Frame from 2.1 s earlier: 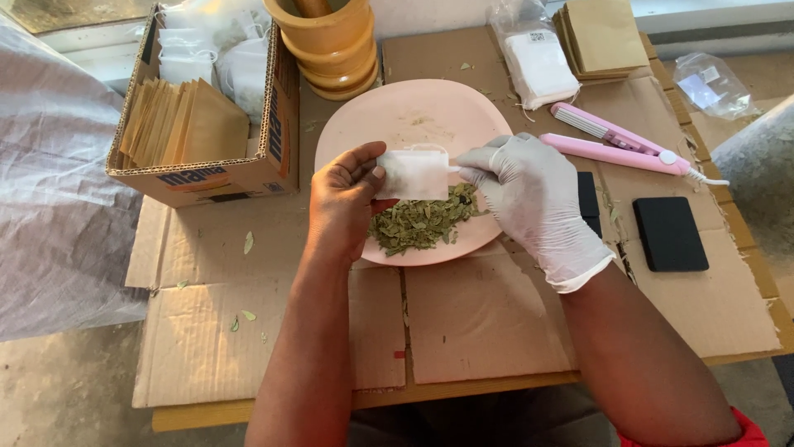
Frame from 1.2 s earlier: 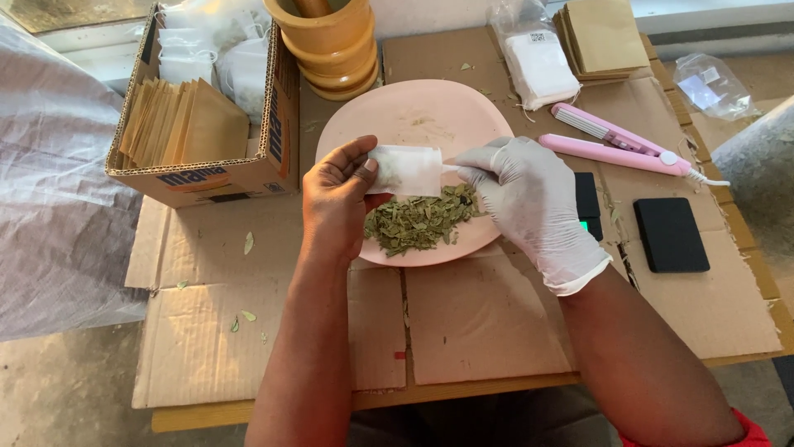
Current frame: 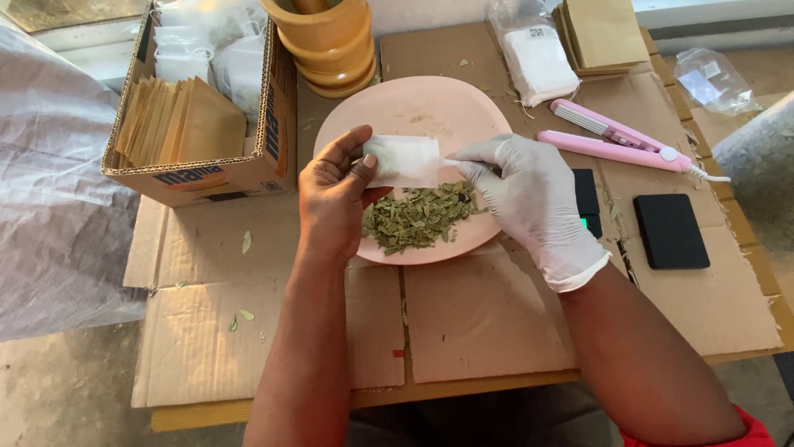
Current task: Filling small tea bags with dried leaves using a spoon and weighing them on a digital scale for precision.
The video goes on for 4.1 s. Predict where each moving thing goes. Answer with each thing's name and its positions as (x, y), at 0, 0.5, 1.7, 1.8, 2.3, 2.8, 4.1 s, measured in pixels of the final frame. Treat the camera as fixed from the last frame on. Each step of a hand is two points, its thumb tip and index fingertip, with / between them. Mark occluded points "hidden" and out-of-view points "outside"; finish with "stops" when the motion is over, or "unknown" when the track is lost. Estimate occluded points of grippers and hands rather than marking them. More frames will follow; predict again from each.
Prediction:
left hand: (371, 158)/(366, 134) (365, 154)/(358, 131) (370, 154)/(365, 134) (373, 155)/(366, 133) (372, 156)/(374, 140) (367, 153)/(367, 138) (393, 209)/(390, 134)

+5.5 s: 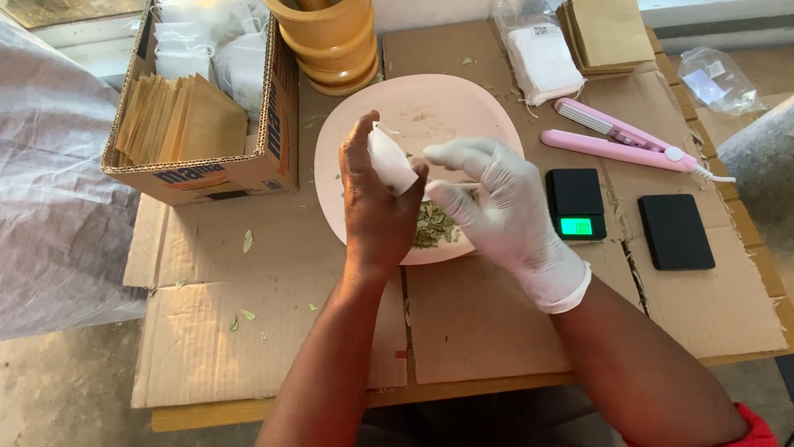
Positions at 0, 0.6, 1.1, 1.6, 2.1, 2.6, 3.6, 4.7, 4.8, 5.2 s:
white drawstring tea bag: (391, 161) (437, 156) (438, 158) (439, 160) (446, 167) (445, 179) (448, 178) (590, 179) (583, 179) (581, 184)
left hand: (420, 168)/(370, 119) (416, 162)/(421, 168) (417, 166)/(425, 178) (410, 165)/(419, 172) (421, 168)/(427, 173) (415, 159)/(422, 168) (416, 162)/(421, 167) (424, 169)/(427, 166) stops
right hand: (424, 186)/(427, 154) (460, 144)/(461, 143) (450, 149)/(447, 151) (460, 147)/(457, 147) (465, 147)/(464, 140) (456, 155)/(454, 151) (461, 154)/(460, 150) (584, 146)/(573, 139) (601, 161)/(600, 151) (600, 169)/(598, 158)

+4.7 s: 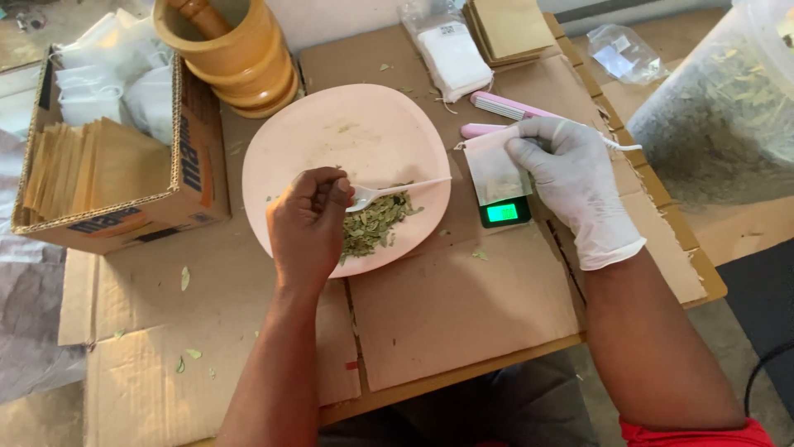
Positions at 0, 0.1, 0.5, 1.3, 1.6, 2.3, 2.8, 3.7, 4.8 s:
left hand: (339, 181)/(343, 177) (338, 182)/(342, 177) (341, 183)/(345, 178) (341, 181)/(346, 178) (342, 183)/(346, 178) (343, 183)/(346, 180) (345, 181)/(347, 178) (344, 184)/(348, 179) (302, 173)/(308, 170)
right hand: (486, 137)/(477, 131) (509, 148)/(506, 139) (516, 155)/(512, 145) (532, 130)/(529, 121) (534, 126)/(527, 116) (536, 124)/(528, 115) (534, 126)/(529, 118) (531, 128)/(528, 120) (507, 144)/(513, 116)

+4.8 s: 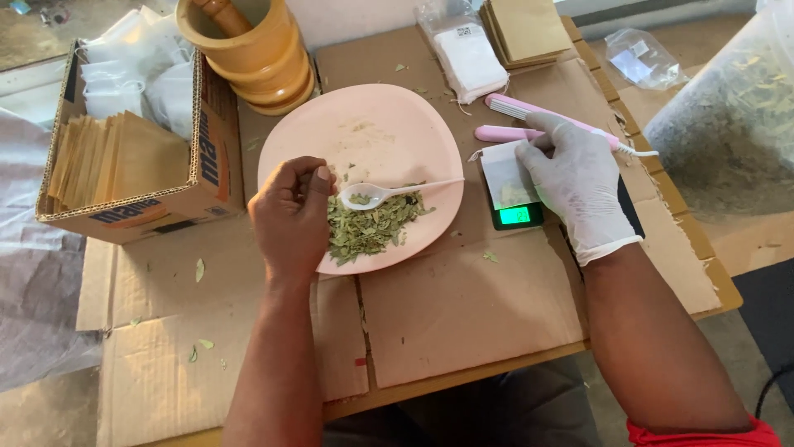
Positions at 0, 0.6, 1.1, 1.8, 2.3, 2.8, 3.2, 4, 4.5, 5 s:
white drawstring tea bag: (510, 175) (419, 168) (330, 172) (327, 172) (355, 181) (363, 178) (363, 179) (319, 160) (365, 163) (428, 154)
white plastic spoon: (401, 190) (401, 190) (401, 190) (404, 179) (415, 133) (403, 137) (396, 137) (381, 195) (390, 193) (390, 193)
left hand: (319, 169)/(324, 166) (394, 195)/(371, 147) (326, 170)/(315, 167) (310, 171)/(314, 194) (344, 185)/(341, 190) (347, 185)/(347, 188) (348, 186)/(348, 189) (305, 164)/(319, 172) (348, 169)/(351, 161) (340, 173)/(336, 155)
right hand: (522, 146)/(529, 118) (448, 145)/(450, 104) (375, 162)/(370, 117) (398, 179)/(401, 176) (419, 140)/(418, 135) (400, 134)/(402, 131) (397, 131)/(395, 134) (389, 190)/(385, 179) (366, 165)/(367, 155) (452, 141)/(448, 130)

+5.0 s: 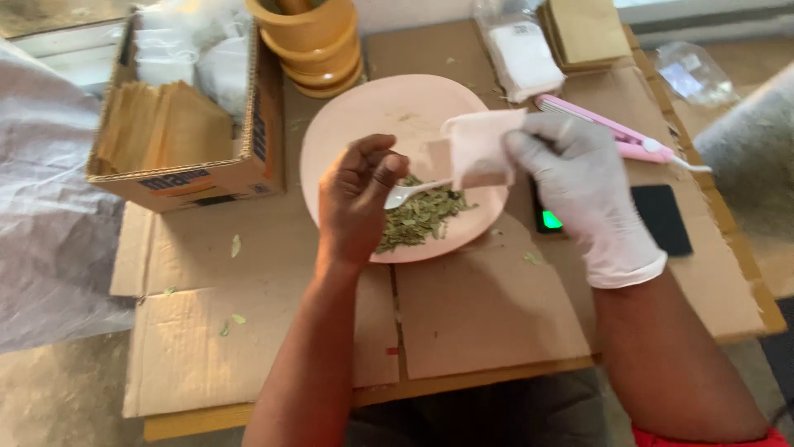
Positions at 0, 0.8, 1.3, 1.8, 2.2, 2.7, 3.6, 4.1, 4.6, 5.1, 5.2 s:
white drawstring tea bag: (483, 150) (448, 133) (426, 146) (518, 127) (571, 167) (573, 173) stops
left hand: (396, 161)/(391, 143) (469, 207)/(432, 138) (467, 193)/(427, 135) (405, 185)/(399, 159) (380, 174)/(388, 161) (385, 168)/(386, 157) stops
right hand: (511, 139)/(508, 127) (472, 124)/(468, 115) (441, 134)/(438, 137) (534, 114)/(532, 110) (591, 160)/(587, 150) (591, 160)/(587, 153) (585, 171)/(580, 162) (611, 151)/(617, 135) (610, 151)/(616, 134) stops

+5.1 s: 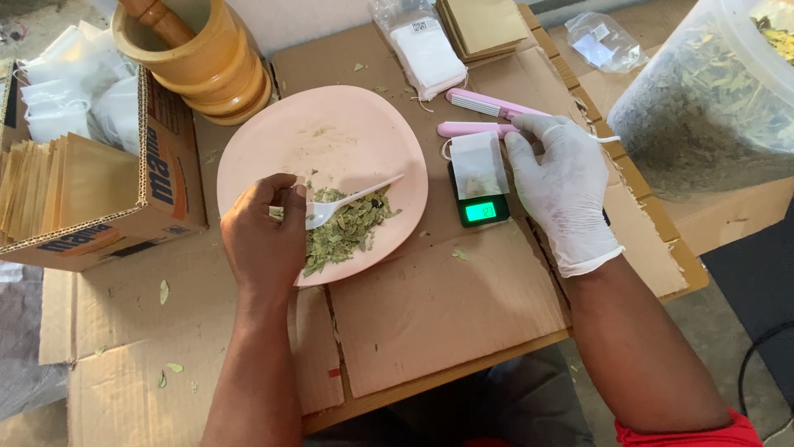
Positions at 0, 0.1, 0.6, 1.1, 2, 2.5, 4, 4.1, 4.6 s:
white drawstring tea bag: (478, 165) (478, 165) (475, 165) (433, 160) (373, 210) (463, 161) (478, 166) stops
left hand: (295, 190)/(293, 179) (293, 189)/(292, 179) (293, 189)/(292, 179) (349, 200)/(336, 171) (372, 222)/(368, 206) (357, 213)/(355, 201) stops
right hand: (510, 136)/(512, 117) (510, 135)/(510, 116) (489, 142)/(495, 118) (451, 138)/(446, 101) (382, 214)/(381, 192) (490, 144)/(489, 116) (526, 139)/(522, 118) stops

